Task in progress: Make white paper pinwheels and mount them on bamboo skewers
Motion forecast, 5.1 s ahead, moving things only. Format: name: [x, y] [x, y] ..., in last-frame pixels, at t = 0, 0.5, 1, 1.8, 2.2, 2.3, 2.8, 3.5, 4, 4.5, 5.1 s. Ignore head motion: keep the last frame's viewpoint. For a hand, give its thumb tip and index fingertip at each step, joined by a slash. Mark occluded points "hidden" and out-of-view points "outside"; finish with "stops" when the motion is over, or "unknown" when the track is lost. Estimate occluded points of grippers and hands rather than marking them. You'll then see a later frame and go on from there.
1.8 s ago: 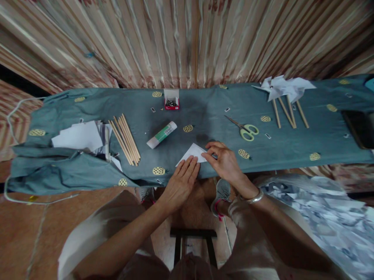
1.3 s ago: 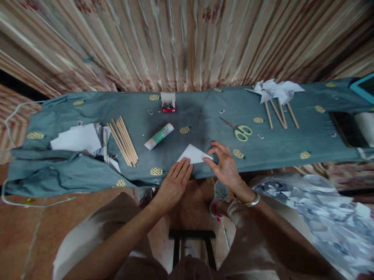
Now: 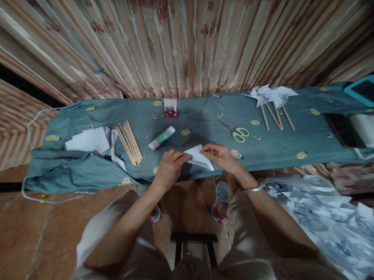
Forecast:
left hand: [183, 159]/[190, 156] [191, 162]/[194, 160] [190, 170]/[192, 168] [195, 181]/[203, 170] [193, 181]/[200, 167] [193, 180]/[199, 167] [193, 180]/[199, 167] [194, 181]/[199, 168] [194, 181]/[200, 168] [181, 185]/[185, 171] [178, 180]/[181, 164]
right hand: [203, 153]/[200, 155] [210, 157]/[203, 154] [211, 164]/[208, 164] [202, 154]/[204, 158] [203, 155]/[204, 158] [203, 155]/[204, 158] [202, 154]/[203, 157] [202, 154]/[203, 157] [198, 155]/[201, 152] [212, 157]/[212, 156] [201, 156]/[201, 155]

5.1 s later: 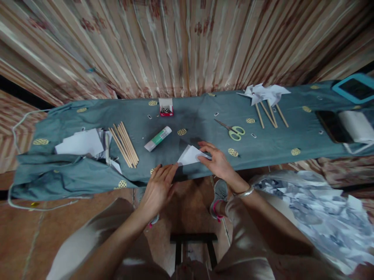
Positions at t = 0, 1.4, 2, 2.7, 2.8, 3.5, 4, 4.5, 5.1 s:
white paper square: [192, 156] [186, 142] [192, 137] [196, 143] [195, 143] [177, 130] stops
green-handled scissors: [231, 130] [231, 131] [231, 131] [222, 131] [221, 131] [203, 158] stops
left hand: [176, 181]/[178, 165] [184, 144]/[179, 143] [191, 141]/[186, 140] [192, 146]/[189, 146] [192, 144]/[191, 144] [171, 130]/[172, 134] [172, 129]/[174, 133] [172, 129]/[173, 134] [172, 132]/[175, 134]
right hand: [198, 156]/[198, 154] [237, 135]/[235, 129] [234, 132]/[231, 130] [210, 137]/[213, 128] [210, 134]/[212, 129] [202, 169]/[193, 163] [200, 168]/[193, 163] stops

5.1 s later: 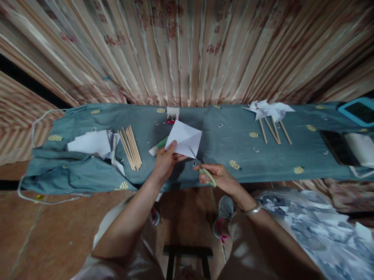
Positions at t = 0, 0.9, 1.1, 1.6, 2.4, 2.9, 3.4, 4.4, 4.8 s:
white paper square: [184, 139] [185, 141] [185, 141] [186, 142] [186, 141] [186, 142] [179, 138] [200, 151] [191, 148]
green-handled scissors: [202, 168] [202, 168] [202, 168] [201, 167] [201, 167] [200, 166] [212, 165] [220, 145] [215, 149]
left hand: [177, 140]/[180, 142] [178, 143]/[181, 143] [178, 143]/[181, 144] [179, 143]/[182, 144] [179, 143]/[183, 144] [180, 142]/[182, 144] [173, 139]/[174, 140] [208, 164]/[204, 157] [197, 155]/[192, 151]
right hand: [198, 177]/[194, 172] [198, 176]/[194, 172] [198, 175]/[194, 172] [198, 175]/[194, 171] [197, 175]/[194, 172] [197, 175]/[194, 172] [210, 172]/[207, 166] [208, 150]/[213, 145] [204, 154]/[207, 149]

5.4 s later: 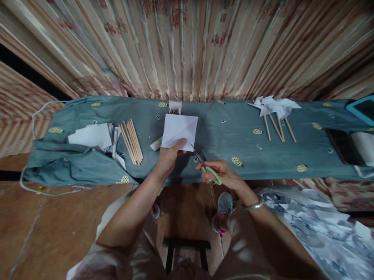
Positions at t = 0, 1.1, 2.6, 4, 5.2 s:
white paper square: [180, 132] [182, 135] [186, 138] [189, 139] [189, 139]
left hand: [188, 140]/[184, 135] [188, 143]/[184, 138] [191, 146]/[187, 142] [194, 149]/[190, 144] [194, 148]/[189, 143]

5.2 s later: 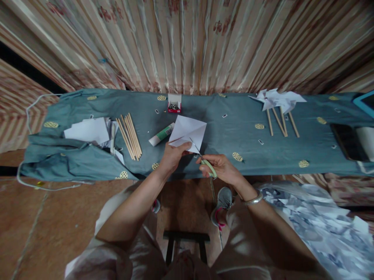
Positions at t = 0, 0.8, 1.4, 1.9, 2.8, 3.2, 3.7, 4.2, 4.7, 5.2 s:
white paper square: [188, 134] [196, 136] [211, 146] [218, 133] [188, 124] [189, 125] [188, 125] [190, 128] [192, 129] [193, 130]
green-handled scissors: [202, 159] [231, 136] [235, 134] [243, 132] [211, 156] [210, 157] stops
left hand: [193, 143]/[189, 138] [196, 144]/[193, 139] [201, 154]/[198, 157] [204, 146]/[204, 144] [184, 124]/[188, 121] [185, 126]/[189, 123] [184, 127]/[189, 124] [187, 128]/[190, 125] [188, 130]/[192, 127] [189, 131]/[193, 128]
right hand: [199, 169]/[197, 167] [221, 141]/[220, 137] [220, 138]/[225, 132] [228, 133]/[233, 131] [209, 165]/[203, 163] [207, 166]/[202, 162] stops

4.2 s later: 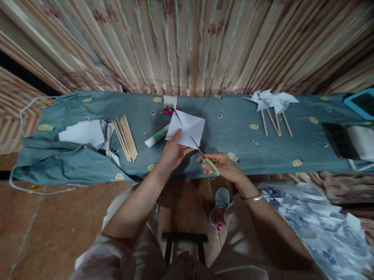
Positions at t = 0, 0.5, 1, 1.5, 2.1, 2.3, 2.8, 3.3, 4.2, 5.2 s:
white paper square: [186, 129] [187, 130] [188, 131] [188, 132] [187, 130] [181, 128] [187, 133] [201, 149] [201, 135] [178, 129]
green-handled scissors: [204, 157] [204, 157] [203, 157] [203, 157] [203, 157] [206, 159] [224, 145] [223, 142] [222, 139] [203, 162]
left hand: [182, 129]/[186, 127] [183, 131]/[188, 128] [184, 132]/[189, 129] [185, 133]/[190, 130] [183, 132]/[186, 128] [177, 129]/[181, 125] [183, 132]/[185, 129] [198, 143]/[199, 144] [205, 148]/[203, 142] [179, 131]/[184, 128]
right hand: [201, 169]/[198, 164] [200, 169]/[199, 163] [200, 167]/[198, 163] [200, 167]/[198, 163] [200, 167]/[198, 165] [203, 169]/[200, 167] [219, 150]/[216, 149] [213, 149]/[214, 144] [210, 141]/[214, 141] [201, 169]/[196, 170]

